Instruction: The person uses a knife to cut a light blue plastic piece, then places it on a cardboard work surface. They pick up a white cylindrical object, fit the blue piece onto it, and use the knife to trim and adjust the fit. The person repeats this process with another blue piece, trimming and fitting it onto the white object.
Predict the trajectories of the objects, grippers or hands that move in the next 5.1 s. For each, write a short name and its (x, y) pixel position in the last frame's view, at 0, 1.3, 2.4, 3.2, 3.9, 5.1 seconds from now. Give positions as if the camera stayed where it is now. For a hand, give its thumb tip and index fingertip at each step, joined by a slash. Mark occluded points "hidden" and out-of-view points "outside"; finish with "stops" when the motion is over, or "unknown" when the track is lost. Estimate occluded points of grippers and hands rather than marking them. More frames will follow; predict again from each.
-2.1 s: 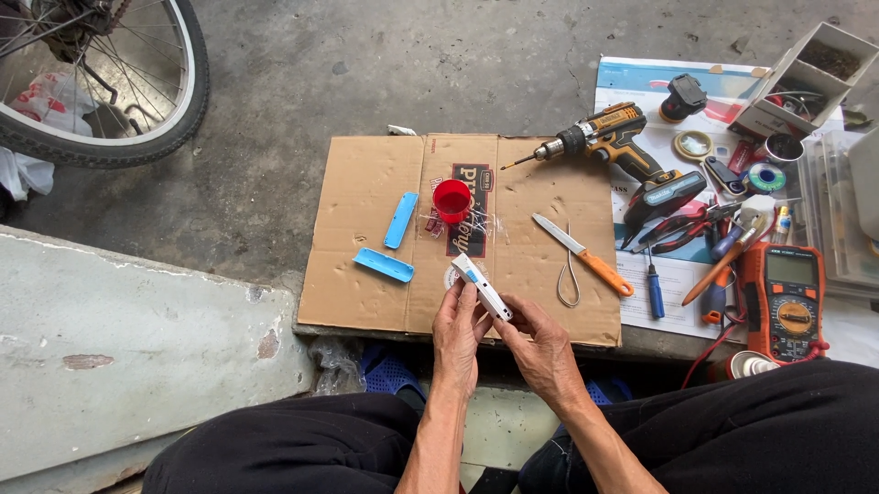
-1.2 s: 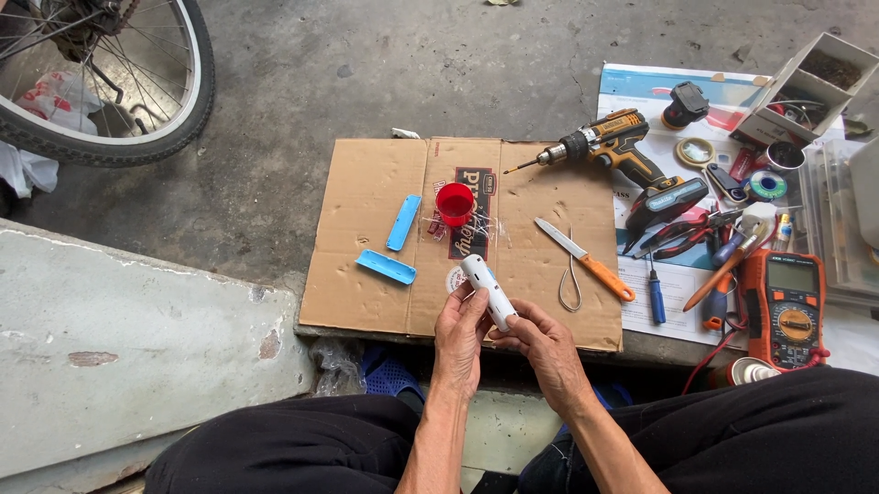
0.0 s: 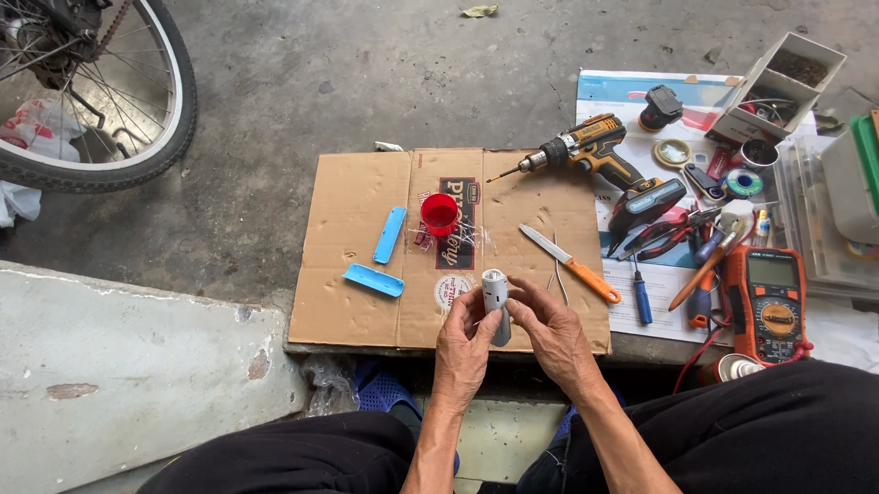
white cylindrical plastic device: (496, 305) (497, 310) (497, 315) (506, 323) (500, 303) (500, 317)
left hand: (498, 313)/(490, 289) (500, 334)/(486, 296) (498, 339)/(490, 304) (507, 356)/(496, 316) (506, 319)/(505, 313) (499, 329)/(494, 305)
right hand: (508, 305)/(502, 281) (495, 313)/(490, 296) (495, 321)/(492, 295) (510, 319)/(509, 294) (512, 300)/(509, 268) (511, 301)/(510, 278)

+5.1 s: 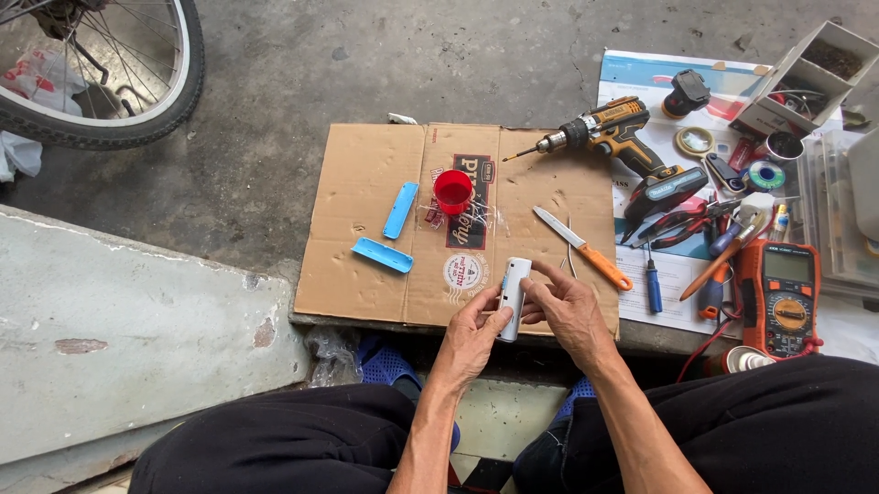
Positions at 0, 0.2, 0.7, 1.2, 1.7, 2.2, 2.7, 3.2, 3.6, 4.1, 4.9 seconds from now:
white cylindrical plastic device: (512, 298) (512, 300) (511, 302) (481, 284) (480, 286) (473, 279) (457, 283) (460, 267) (461, 271) (461, 271) (469, 268)
orange-handled knife: (582, 247) (582, 247) (582, 247) (582, 247) (582, 247) (584, 237) (565, 282) (528, 293) (508, 297) (505, 295) (510, 287)
left hand: (511, 309)/(506, 285) (512, 306)/(504, 279) (514, 307)/(507, 280) (481, 287)/(480, 278) (474, 285)/(474, 274) (464, 267)/(467, 268) (447, 274)/(441, 278) (452, 261)/(432, 250) (456, 262)/(433, 253) (457, 261)/(434, 252) (468, 261)/(445, 247)
right hand: (525, 282)/(524, 259) (523, 287)/(523, 260) (523, 288)/(524, 263) (470, 348)/(474, 325) (474, 352)/(476, 336) (594, 252)/(587, 238) (568, 307)/(562, 291) (545, 315)/(524, 287) (530, 317)/(508, 300) (528, 315)/(507, 295) (538, 308)/(524, 298)

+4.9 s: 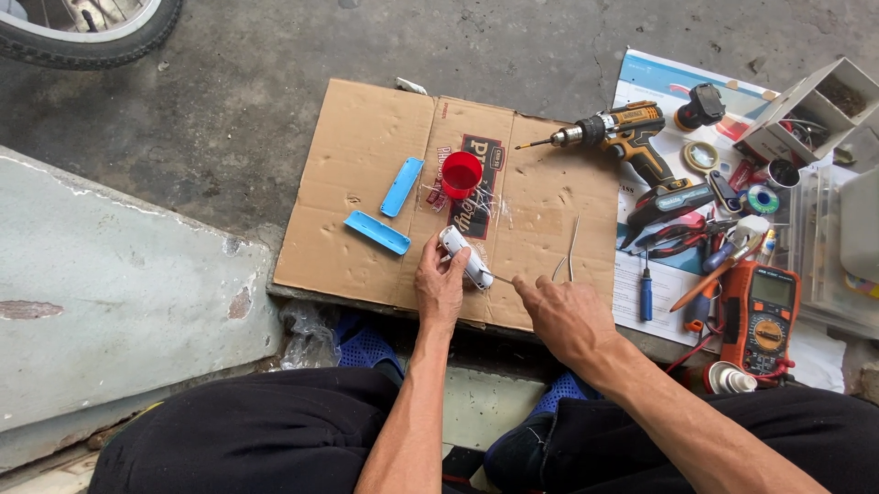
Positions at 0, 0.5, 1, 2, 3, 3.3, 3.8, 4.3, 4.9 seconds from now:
orange-handled knife: (514, 283) (523, 295) (522, 298) (512, 289) (520, 295) (520, 296) (520, 292) (515, 295) (513, 303)
left hand: (468, 249)/(444, 231) (464, 248)/(441, 234) (464, 250)/(440, 235) (463, 253)/(437, 243) (474, 271)/(444, 249) stops
right hand: (538, 306)/(524, 294) (545, 318)/(523, 297) (543, 315)/(521, 298) (529, 318)/(516, 306) (540, 318)/(519, 297) (541, 316)/(517, 296) (541, 308)/(521, 298) (531, 328)/(521, 299) (523, 323)/(510, 304)

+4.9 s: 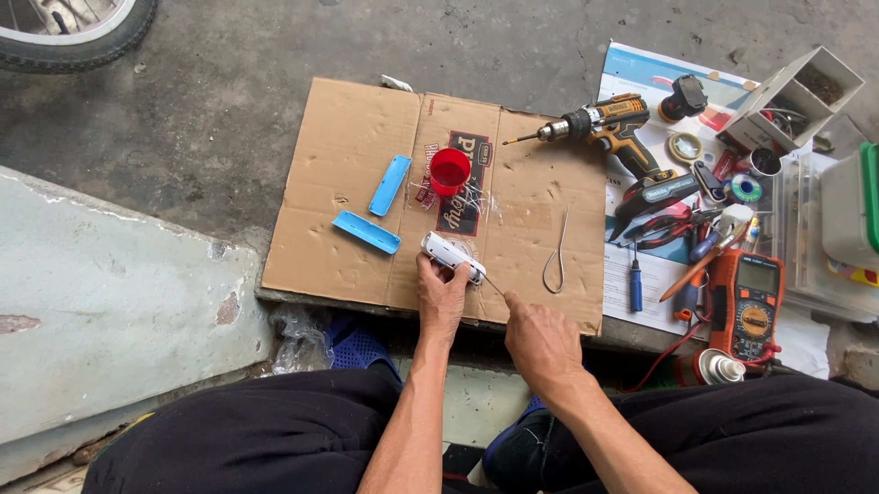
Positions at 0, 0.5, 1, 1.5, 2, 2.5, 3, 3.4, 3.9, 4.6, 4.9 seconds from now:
white cylindrical plastic device: (453, 257) (454, 257) (459, 258) (460, 257) (462, 255) (461, 257) (461, 257) (462, 257) (467, 254) (470, 263) (486, 268)
orange-handled knife: (507, 298) (515, 287) (492, 271) (492, 270) (494, 272) (496, 272) (491, 268) (491, 268) (499, 263) (551, 247) (567, 242)
left hand: (470, 264)/(442, 247) (468, 267)/(441, 247) (471, 267)/(447, 244) (474, 267)/(448, 245) (474, 270)/(449, 244) (475, 264)/(448, 243) (476, 262)/(448, 243) (477, 261)/(449, 242) (479, 262)/(456, 242) (486, 265)/(460, 248) (503, 265)/(478, 252)
right hand: (518, 317)/(504, 299) (521, 301)/(514, 306) (503, 286)/(506, 298) (502, 289)/(499, 294) (494, 280)/(496, 298) (496, 283)/(505, 303) (492, 279)/(500, 295) (498, 282)/(499, 293) (507, 287)/(512, 294) (549, 258)/(549, 249) (504, 273)/(502, 259)

